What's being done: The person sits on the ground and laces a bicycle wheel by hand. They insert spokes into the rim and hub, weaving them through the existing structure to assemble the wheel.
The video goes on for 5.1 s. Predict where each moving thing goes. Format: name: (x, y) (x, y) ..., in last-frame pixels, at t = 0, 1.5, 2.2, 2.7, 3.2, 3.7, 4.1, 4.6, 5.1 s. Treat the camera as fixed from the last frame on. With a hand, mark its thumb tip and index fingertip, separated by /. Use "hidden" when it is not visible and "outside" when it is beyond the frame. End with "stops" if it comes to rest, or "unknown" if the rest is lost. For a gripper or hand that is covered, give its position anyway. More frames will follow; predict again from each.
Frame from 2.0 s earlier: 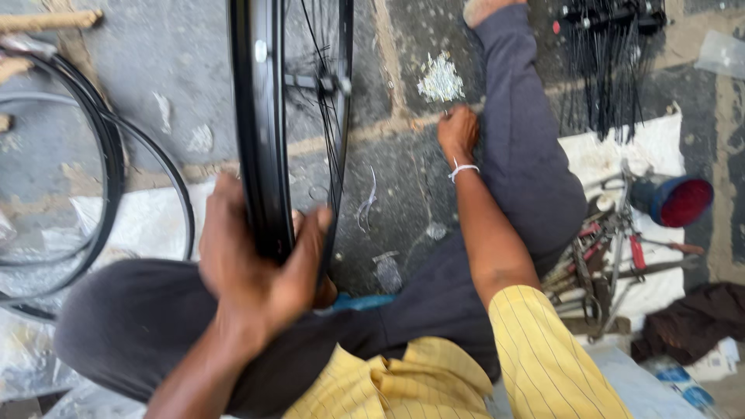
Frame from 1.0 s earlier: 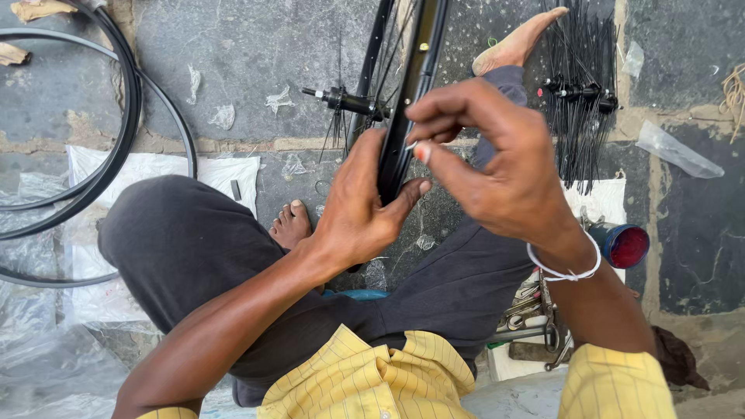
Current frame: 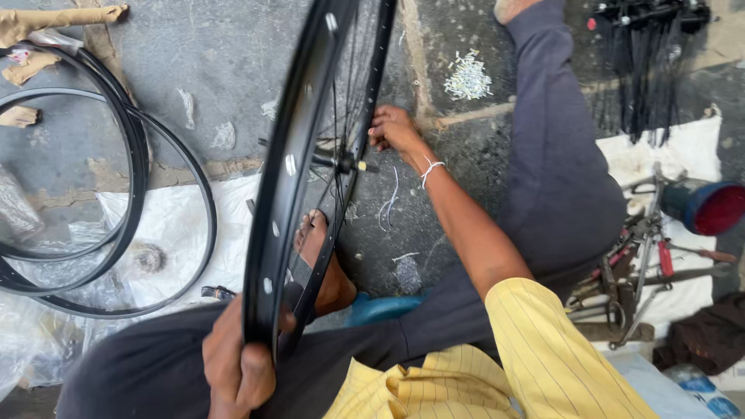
black spoked bicycle wheel: (324, 158) (324, 158) (326, 165) (321, 176) (368, 213) (378, 209) (386, 205) stops
left hand: (255, 339)/(281, 310) (247, 341)/(274, 329) (259, 335)/(280, 321) (264, 326)/(289, 299) (277, 313)/(248, 288) (270, 335)/(287, 323) (284, 324)/(290, 319) (280, 322)/(293, 311) (286, 321)/(284, 310)
right hand: (372, 130)/(369, 119) (400, 30)/(397, 9) outside outside (312, 267)/(316, 270) (305, 267)/(305, 272) (306, 270)/(295, 291) (311, 275)/(301, 292) (311, 274)/(298, 291)

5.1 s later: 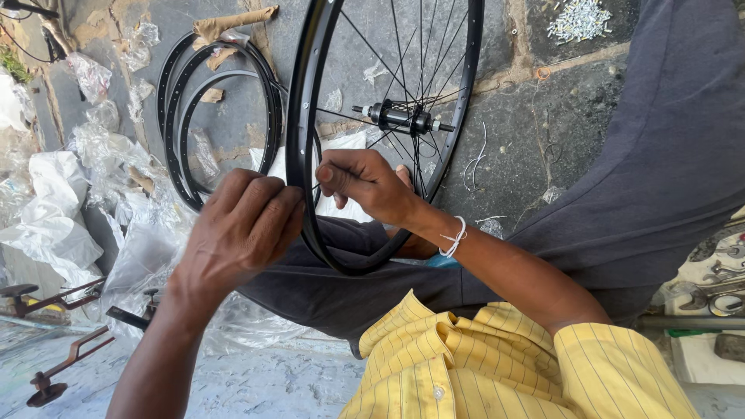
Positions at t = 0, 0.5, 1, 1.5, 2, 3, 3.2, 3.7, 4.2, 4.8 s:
black spoked bicycle wheel: (398, 118) (401, 118) (398, 119) (400, 119) (397, 118) (394, 113) (394, 109) (398, 112) (400, 108) (413, 81)
left hand: (301, 205)/(294, 192) (302, 208)/(302, 194) (299, 208)/(300, 194) (302, 208)/(298, 195) (298, 208)/(300, 195) (297, 187)/(298, 149) (298, 187)/(297, 145) (301, 186)/(299, 145) (296, 183)/(302, 140) (348, 86)/(342, 44)
right hand: (324, 173)/(329, 196) (328, 177)/(332, 197) (328, 179)/(329, 199) (329, 177)/(331, 198) (328, 180)/(330, 199) (328, 194)/(310, 162) (319, 192)/(308, 171) (322, 182)/(310, 183) (325, 173)/(311, 174) (392, 136)/(402, 108)

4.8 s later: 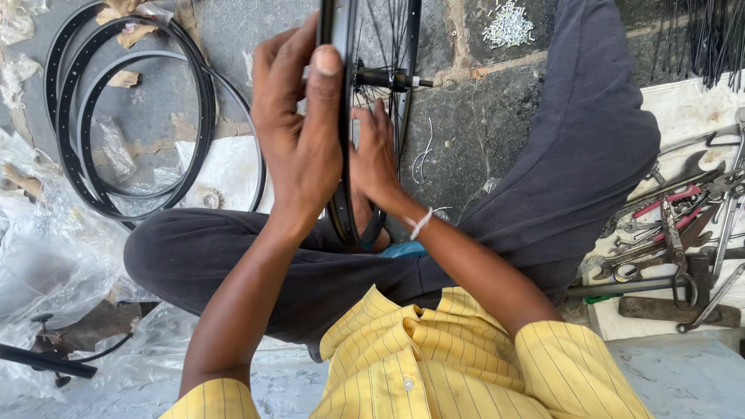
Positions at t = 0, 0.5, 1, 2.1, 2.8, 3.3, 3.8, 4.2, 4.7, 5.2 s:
black spoked bicycle wheel: (372, 79) (385, 69) (374, 52) (383, 67) (345, 19) outside (301, 2) (294, 26) (299, 24) (336, 42)
small silver spoke nipple: hidden hidden hidden hidden hidden hidden outside (313, 79) hidden hidden
left hand: (329, 67)/(319, 27) (390, 91)/(364, 52) (345, 107)/(275, 35) (402, 169)/(361, 112) (345, 112)/(306, 92) (344, 97)/(312, 80) (356, 81)/(319, 58) (359, 92)/(318, 63) (366, 95)/(326, 62) (322, 104)/(316, 79)
right hand: (342, 136)/(352, 110) (323, 97)/(332, 84) (356, 125)/(366, 113) (401, 131)/(420, 148) (514, 53)/(516, 49) (540, 39)/(549, 30) outside (306, 63)/(280, 22) (317, 63)/(292, 30) (353, 98)/(338, 106)

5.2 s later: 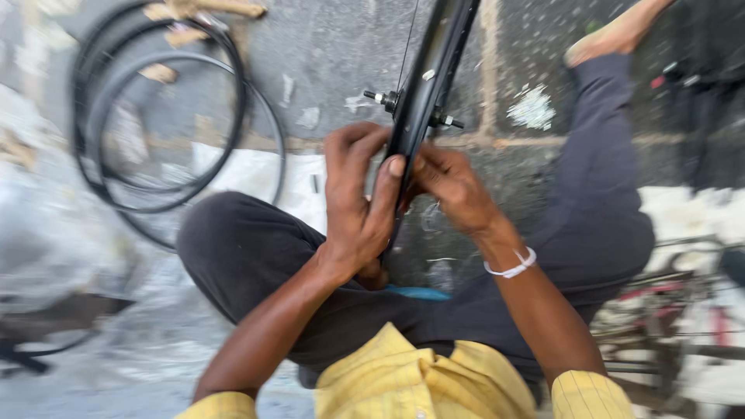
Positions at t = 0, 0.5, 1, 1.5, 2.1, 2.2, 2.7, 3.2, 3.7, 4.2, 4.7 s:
black spoked bicycle wheel: (413, 111) (445, 116) (444, 123) (439, 116) (366, 138) (362, 143) (377, 144) (383, 138) (383, 134) (414, 127) (436, 133)
left hand: (398, 164)/(392, 140) (361, 193)/(355, 158) (363, 195)/(352, 157) (361, 190)/(353, 155) (279, 233)/(279, 214) (277, 238)/(279, 224) (299, 231)/(295, 216) (297, 239)/(294, 219) (309, 234)/(327, 232) (358, 180)/(363, 189) (362, 166)/(364, 110)
right hand: (413, 159)/(392, 162) (377, 192)/(352, 178) (373, 189)/(362, 206) (360, 190)/(348, 172) (418, 146)/(420, 144) (417, 147)/(419, 146) (421, 143)/(421, 142) (445, 112)/(446, 110) (448, 117)/(446, 110) (381, 167)/(366, 186) (392, 159)/(372, 178)

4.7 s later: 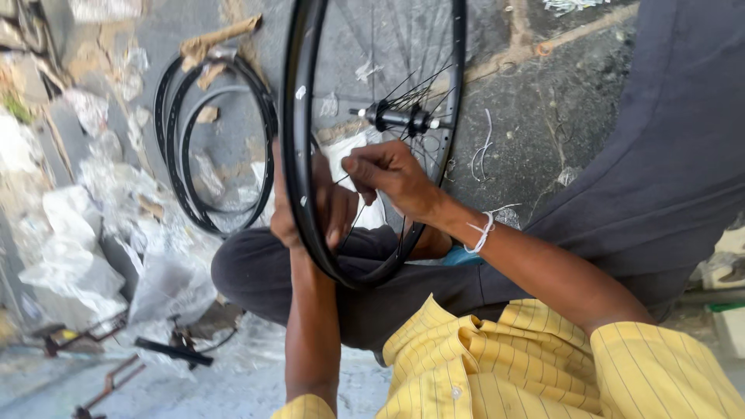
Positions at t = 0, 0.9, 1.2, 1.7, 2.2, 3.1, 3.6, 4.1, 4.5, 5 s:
black spoked bicycle wheel: (390, 118) (398, 115) (399, 117) (393, 117) (389, 120) (312, 42) (312, 19) (300, 37) (300, 66) (308, 68)
left hand: (300, 197)/(288, 134) (303, 192)/(302, 145) (305, 198)/(302, 163) (306, 202)/(278, 146) (308, 188)/(301, 143) (342, 159)/(305, 156) (354, 149)/(319, 133) (380, 125)/(336, 80) (390, 133)/(329, 83) (361, 134)/(350, 115)
right hand: (350, 164)/(345, 185) (354, 165)/(354, 194) (356, 166)/(362, 197) (358, 161)/(359, 189) (361, 163)/(349, 182) outside outside outside (306, 114)/(268, 83) (337, 71)/(332, 39)

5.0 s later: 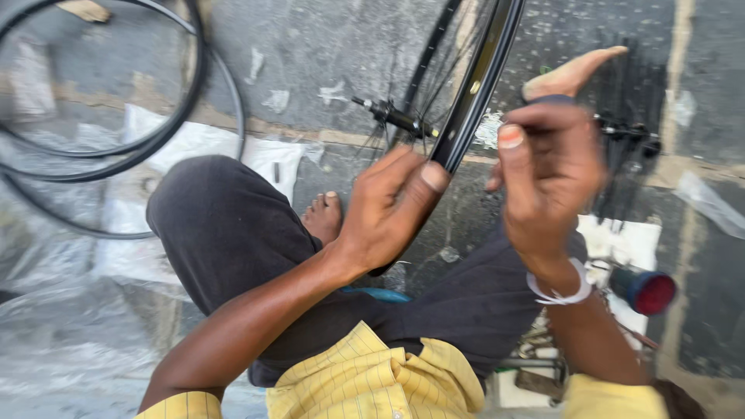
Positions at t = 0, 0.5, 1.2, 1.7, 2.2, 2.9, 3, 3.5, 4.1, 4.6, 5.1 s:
black spoked bicycle wheel: (431, 116) (436, 145) (448, 149) (452, 145) (453, 145) (469, 102) (472, 104) (490, 89) (459, 68) (475, 89) (454, 105)
left hand: (447, 192)/(434, 170) (368, 205)/(360, 174) (366, 211)/(355, 173) (363, 206)/(349, 169) (373, 191)/(364, 158) (455, 192)/(439, 152) (459, 189)/(442, 152) (467, 164)/(446, 138) (463, 184)/(442, 153) (507, 173)/(484, 142) (505, 178)/(495, 137)
right hand: (479, 142)/(487, 120) (355, 216)/(340, 185) (366, 209)/(364, 192) (372, 208)/(353, 187) (374, 214)/(366, 182) (428, 180)/(426, 157) (436, 177)/(436, 160) (478, 147)/(488, 145) (499, 148)/(501, 147) (539, 122)/(536, 111) (493, 147)/(494, 118)

